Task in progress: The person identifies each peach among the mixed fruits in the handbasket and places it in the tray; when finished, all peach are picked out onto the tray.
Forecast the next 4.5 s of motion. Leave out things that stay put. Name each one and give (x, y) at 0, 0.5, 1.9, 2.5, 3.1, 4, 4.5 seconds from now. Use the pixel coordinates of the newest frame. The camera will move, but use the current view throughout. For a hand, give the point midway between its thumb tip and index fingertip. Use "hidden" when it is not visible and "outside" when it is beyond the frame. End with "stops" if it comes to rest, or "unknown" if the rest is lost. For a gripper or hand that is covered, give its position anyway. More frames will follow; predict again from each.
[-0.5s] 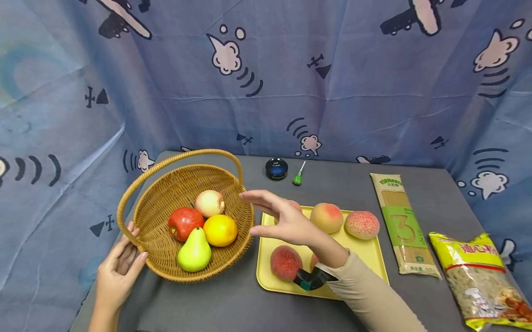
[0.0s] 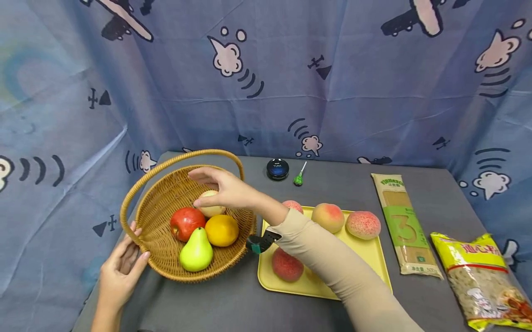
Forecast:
pale cream and pink peach: (210, 204) (210, 204) (211, 203) (204, 191) (202, 193) (295, 212) (355, 236)
right hand: (202, 188) (200, 188) (213, 201) (209, 185) (210, 188) (307, 208) (369, 232)

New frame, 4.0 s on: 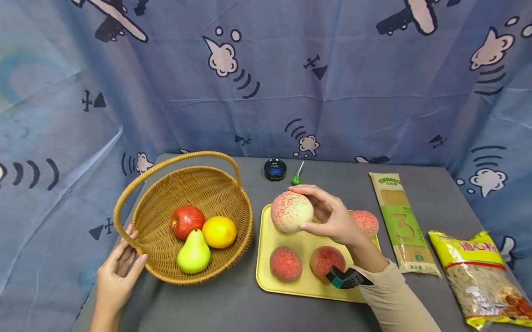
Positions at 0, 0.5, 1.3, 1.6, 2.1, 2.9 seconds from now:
pale cream and pink peach: (292, 212) (353, 235) (364, 257) (366, 259) (368, 263) (371, 270)
right hand: (304, 208) (367, 231) (377, 252) (378, 254) (379, 260) (378, 261)

